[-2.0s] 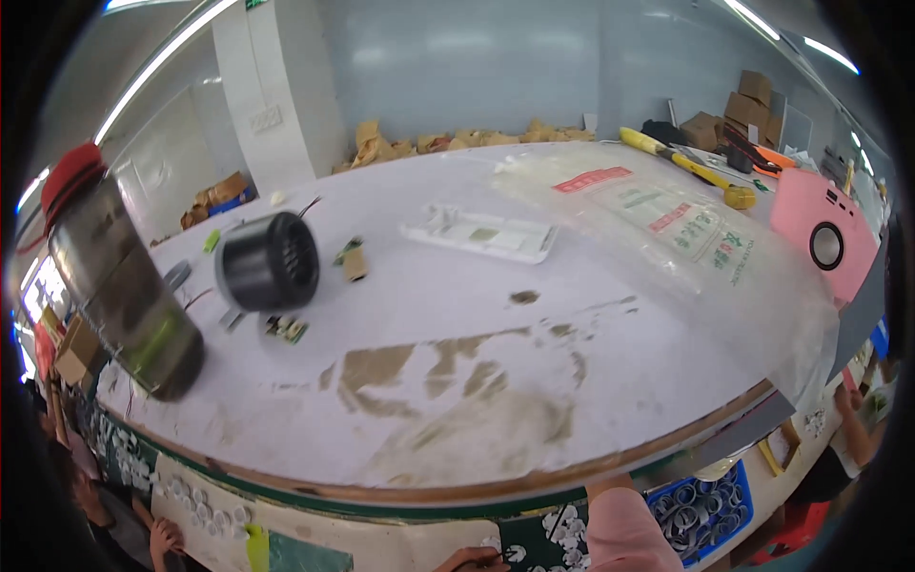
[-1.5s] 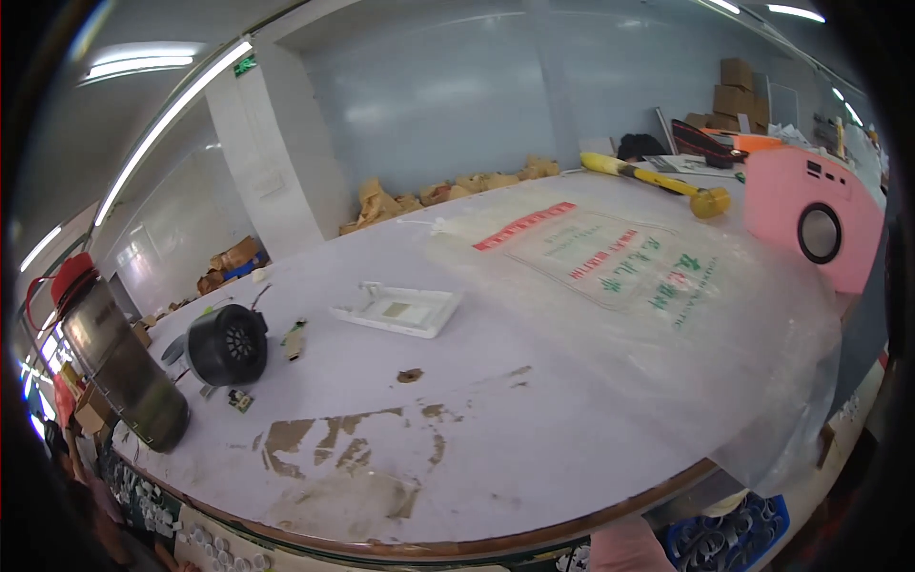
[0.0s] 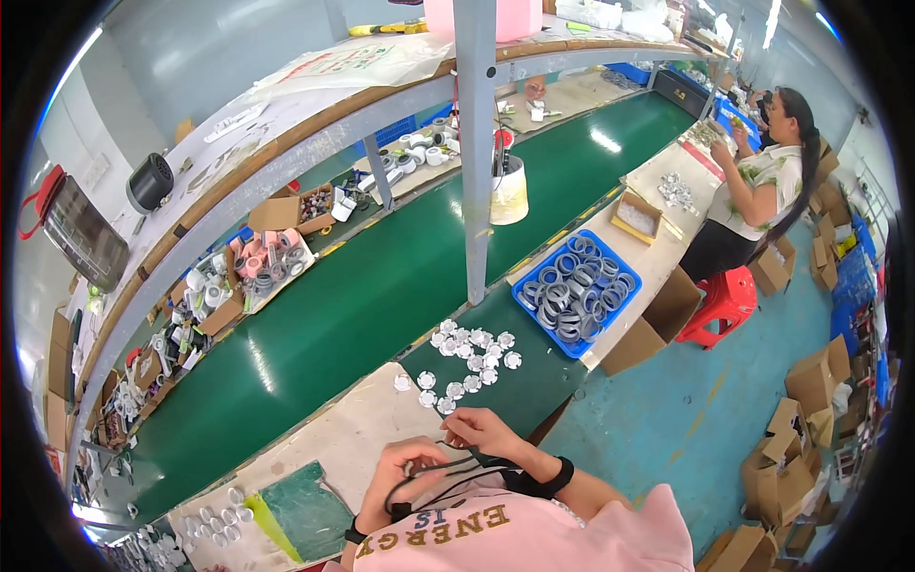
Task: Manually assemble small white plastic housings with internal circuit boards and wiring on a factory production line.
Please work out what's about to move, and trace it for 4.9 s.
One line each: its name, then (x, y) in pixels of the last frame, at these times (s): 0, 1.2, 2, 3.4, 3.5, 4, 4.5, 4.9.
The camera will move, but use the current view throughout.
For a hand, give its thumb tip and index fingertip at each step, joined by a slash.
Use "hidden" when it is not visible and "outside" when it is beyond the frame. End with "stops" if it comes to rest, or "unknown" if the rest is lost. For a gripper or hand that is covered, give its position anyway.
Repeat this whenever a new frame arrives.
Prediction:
left hand: (441, 473)/(444, 466) (429, 462)/(428, 460) stops
right hand: (452, 424)/(447, 427) (426, 483)/(427, 469) (423, 478)/(426, 465) (426, 474)/(428, 459) stops

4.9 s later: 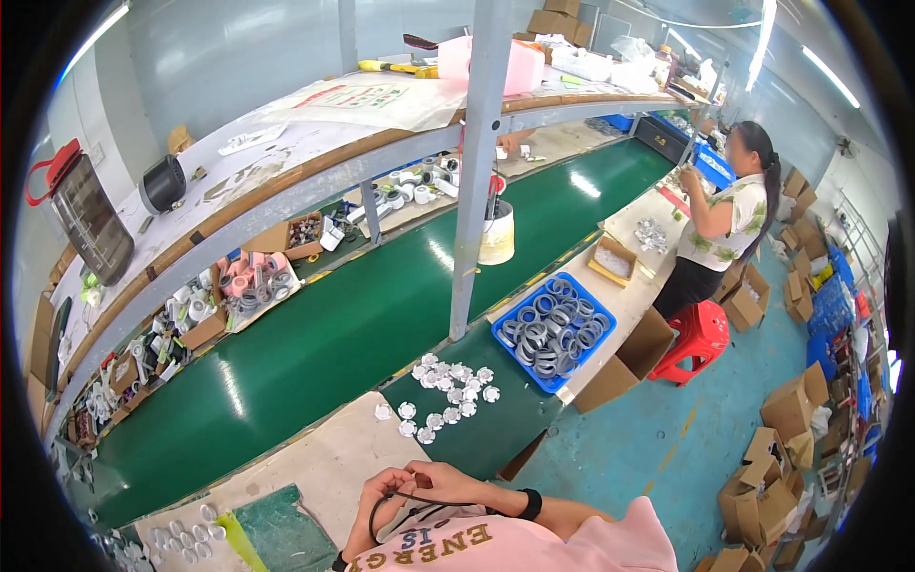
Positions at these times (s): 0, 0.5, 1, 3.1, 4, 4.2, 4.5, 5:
white cylindrical housing with wires: hidden hidden hidden (581, 316) (605, 309) (596, 315) (580, 323) (568, 344)
left hand: (413, 483)/(412, 482) (413, 484)/(413, 481) (413, 483)/(413, 482) (443, 496)/(442, 498) (455, 466)/(451, 469) (453, 471)/(449, 473) (451, 478)/(447, 477) (435, 486)/(435, 478)
right hand: (408, 493)/(410, 480) (410, 492)/(410, 482) (409, 491)/(410, 480) (574, 315)/(590, 314) (627, 306)/(595, 293) (619, 310)/(580, 297) (607, 326)/(575, 303) (572, 365)/(581, 323)

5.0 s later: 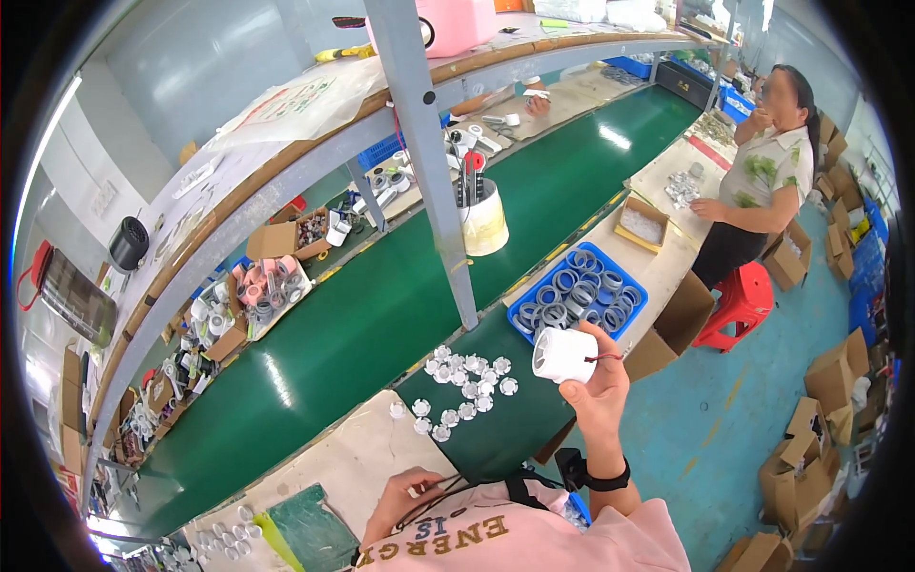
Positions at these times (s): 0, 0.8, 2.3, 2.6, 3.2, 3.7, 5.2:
white cylindrical housing with wires: (565, 356) (439, 483) (442, 511) (447, 499) (434, 471) (460, 442) (521, 410)
left hand: (440, 492)/(440, 484) (403, 459)/(462, 453) (470, 536)/(431, 488) (470, 523)/(433, 477) (437, 494)/(406, 457) (469, 464)/(453, 412) (514, 425)/(507, 406)
right hand: (566, 387)/(586, 326) (443, 463)/(416, 459) (434, 512)/(443, 488) (436, 494)/(444, 478) (426, 472)/(441, 450) (449, 462)/(466, 422) (525, 430)/(525, 409)

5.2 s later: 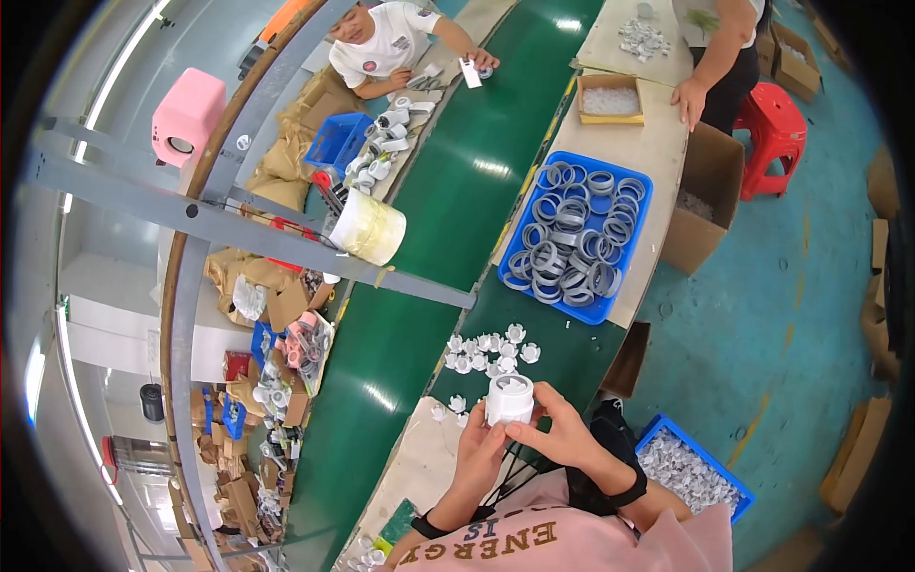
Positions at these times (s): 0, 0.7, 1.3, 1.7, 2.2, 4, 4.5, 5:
white cylindrical housing with wires: (509, 400) (527, 367) (688, 220) (693, 164) (701, 133) (709, 140) (710, 145) (710, 126)
left hand: (501, 423)/(501, 396) (502, 425)/(498, 390) (512, 429)/(524, 417) (505, 429)/(516, 417) (475, 434)/(487, 423) (481, 444)/(492, 434) (480, 446)/(492, 436) (478, 451)/(490, 441)
right hand: (510, 429)/(516, 396) (530, 389)/(526, 355) (707, 245)/(668, 213) (723, 180)/(683, 177) (725, 140)/(687, 140) (734, 149)/(698, 151) (732, 151)/(697, 154) (731, 132)/(701, 135)

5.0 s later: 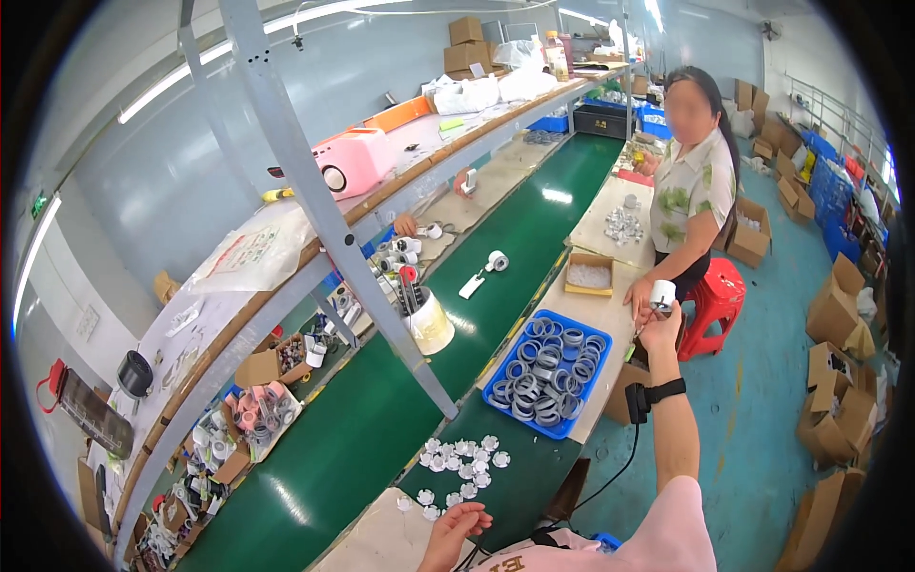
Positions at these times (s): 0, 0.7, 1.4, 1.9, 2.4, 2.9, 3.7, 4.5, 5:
white cylindrical housing with wires: (662, 295) (660, 298) (656, 301) (655, 306) (624, 338) (492, 524) (508, 550) (522, 548) (598, 374)
left hand: (474, 514)/(483, 507) (473, 514)/(482, 507) (473, 512)/(482, 506) (472, 514)/(483, 507) (477, 512)/(486, 506) (493, 543)/(489, 523) (511, 569)/(504, 539) (518, 548)/(516, 532) (480, 558)/(463, 534)
right hand: (676, 298)/(654, 301) (674, 302)/(653, 306) (671, 303)/(648, 306) (671, 308)/(647, 311) (643, 336)/(616, 341) (503, 508)/(501, 520) (504, 559)/(511, 543) (510, 535)/(508, 529) (608, 366)/(592, 387)

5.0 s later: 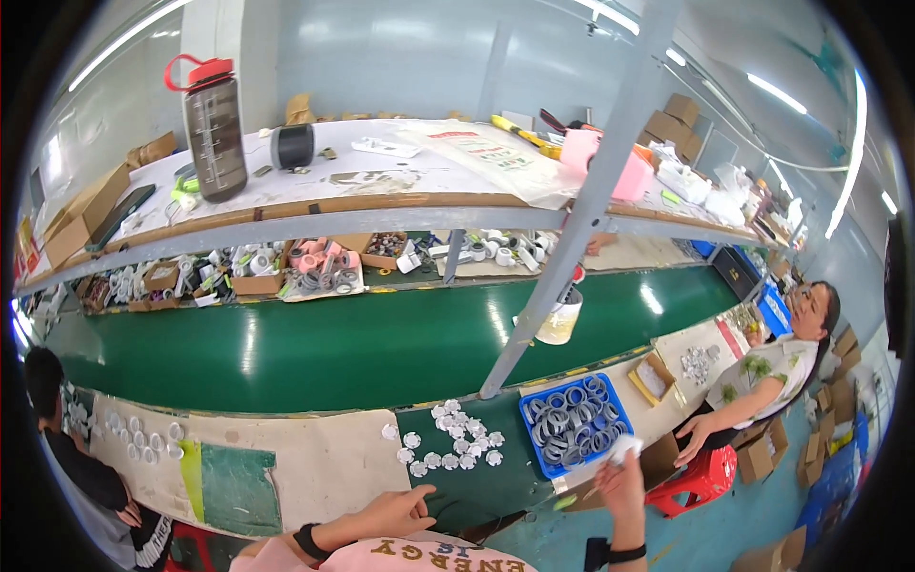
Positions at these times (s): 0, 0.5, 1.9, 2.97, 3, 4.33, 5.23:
white cylindrical housing with wires: (625, 449) (682, 432) hidden hidden hidden hidden hidden
white handheld fan assembly: hidden hidden hidden (517, 330) (519, 331) (551, 326) (593, 339)
left hand: (433, 523)/(433, 494) (426, 535)/(435, 515) (414, 524)/(409, 503) (375, 431)/(374, 419) (376, 435)/(375, 424) (369, 471)/(366, 463) (377, 472)/(375, 468)
right hand: (636, 449)/(613, 456) (687, 427)/(669, 430) (537, 371)/(531, 368) (523, 336)/(538, 332) (523, 337)/(538, 330) (545, 335)/(567, 316) (587, 340)/(613, 332)

